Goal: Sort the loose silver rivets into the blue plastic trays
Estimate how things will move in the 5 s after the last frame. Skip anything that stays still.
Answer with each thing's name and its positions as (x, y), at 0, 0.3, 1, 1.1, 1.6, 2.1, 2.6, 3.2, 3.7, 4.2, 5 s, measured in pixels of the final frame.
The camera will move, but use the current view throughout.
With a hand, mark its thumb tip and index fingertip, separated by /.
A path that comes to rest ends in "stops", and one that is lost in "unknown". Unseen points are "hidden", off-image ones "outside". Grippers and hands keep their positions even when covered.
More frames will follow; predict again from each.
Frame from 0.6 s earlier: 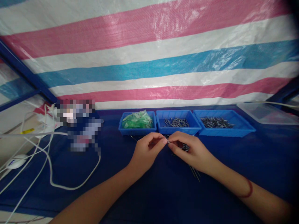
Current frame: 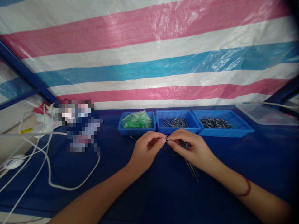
silver rivet: hidden hidden hidden hidden (168, 147) hidden hidden (166, 141) (167, 142) (167, 139) hidden
left hand: (165, 141)/(166, 138) (165, 143)/(165, 138) (177, 168)/(182, 153) (176, 166)/(181, 155) (164, 150)/(165, 150) (164, 148)/(166, 147) (164, 145)/(163, 145) (165, 142)/(166, 144) (166, 143)/(167, 144) (163, 142)/(164, 141) (160, 147)/(161, 146)
right hand: (171, 143)/(167, 142) (173, 140)/(171, 142) (200, 117)/(198, 114) (186, 128)/(184, 124) (169, 150)/(166, 148) (169, 147)/(167, 147) (169, 146)/(166, 146) (168, 146)/(162, 144) (168, 145)/(164, 145) (173, 141)/(170, 140) (195, 122)/(194, 121)

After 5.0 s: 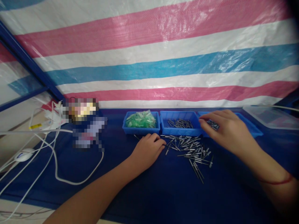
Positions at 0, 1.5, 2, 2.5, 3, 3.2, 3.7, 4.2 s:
silver rivet: hidden (170, 141) (173, 141) (172, 141) (192, 117) (207, 116) hidden hidden
left hand: (164, 147)/(165, 146) (171, 144)/(172, 140) (175, 144)/(174, 145) (177, 147)/(177, 146) (168, 144)/(168, 139) (165, 145)/(166, 138) (166, 146)/(165, 140) (165, 147)/(166, 145)
right hand: (201, 123)/(200, 121) (173, 146)/(168, 149) (175, 141)/(174, 143) (176, 143)/(174, 144) (199, 123)/(198, 124) (212, 115)/(213, 119) (212, 131)/(231, 154) (172, 153)/(168, 149)

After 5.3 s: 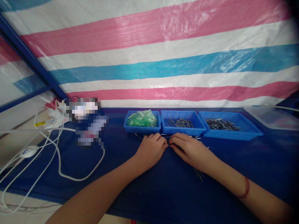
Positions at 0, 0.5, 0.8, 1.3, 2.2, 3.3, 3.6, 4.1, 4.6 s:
silver rivet: hidden (170, 139) (171, 140) (170, 141) (205, 115) hidden hidden hidden hidden
silver rivet: hidden hidden hidden hidden hidden (163, 139) (169, 141) (170, 140) (172, 134)
left hand: (167, 146)/(165, 146) (169, 139)/(168, 140) (169, 138)/(168, 139) (170, 139)/(170, 139) (148, 132)/(146, 136) (157, 140)/(156, 142) (165, 141)/(166, 144) (169, 138)/(170, 139) (168, 138)/(169, 136)
right hand: (173, 146)/(169, 146) (172, 142)/(166, 141) (174, 142)/(165, 140) (171, 145)/(170, 149) (211, 116)/(210, 117) (174, 144)/(171, 138) (173, 143)/(169, 143) (171, 143)/(167, 143) (178, 137)/(176, 137)

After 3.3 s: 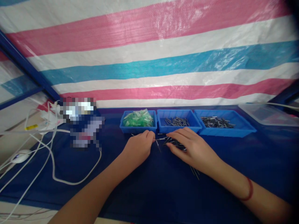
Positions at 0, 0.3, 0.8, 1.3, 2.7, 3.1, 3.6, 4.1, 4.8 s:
silver rivet: (160, 139) (165, 141) (166, 140) (168, 134) hidden hidden hidden hidden hidden
silver rivet: (158, 146) (158, 146) (158, 146) (158, 146) (168, 139) (170, 140) (168, 136) hidden hidden
left hand: (153, 140)/(152, 142) (161, 141)/(162, 144) (165, 138)/(166, 139) (163, 138)/(165, 136) (165, 140)/(168, 142) (170, 143)/(170, 142) (165, 138)/(165, 137) (167, 151)/(170, 143) (168, 144)/(168, 144)
right hand: (170, 144)/(167, 138) (169, 143)/(166, 143) (167, 143)/(163, 143) (174, 137)/(172, 137) (172, 142)/(170, 139) (173, 139)/(173, 138) (173, 139)/(170, 139) (217, 115)/(221, 120) (172, 147)/(168, 145)

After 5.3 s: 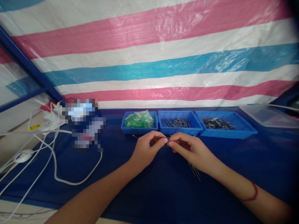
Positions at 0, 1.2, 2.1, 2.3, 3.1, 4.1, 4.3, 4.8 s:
silver rivet: (135, 137) (135, 137) hidden hidden (169, 145) (170, 142) (176, 131) hidden
left hand: (166, 141)/(165, 139) (165, 138)/(166, 137) (135, 137)/(138, 137) (135, 138)/(136, 139) (170, 145)/(170, 148) (171, 145)/(167, 144) (174, 149)/(170, 140) (192, 190)/(197, 169)
right hand: (169, 144)/(168, 146) (173, 141)/(174, 141) (209, 116)/(210, 116) (197, 123)/(196, 123) (171, 145)/(170, 145) (172, 147)/(170, 149) (182, 136)/(181, 139) (211, 118)/(218, 115)

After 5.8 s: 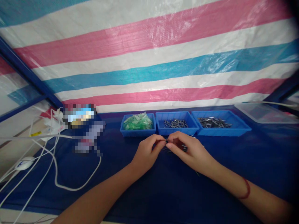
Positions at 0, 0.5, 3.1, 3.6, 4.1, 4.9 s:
left hand: (165, 142)/(165, 144) (166, 141)/(166, 144) (173, 155)/(174, 146) (173, 156)/(174, 147) (174, 148)/(172, 147) (177, 144)/(176, 142)

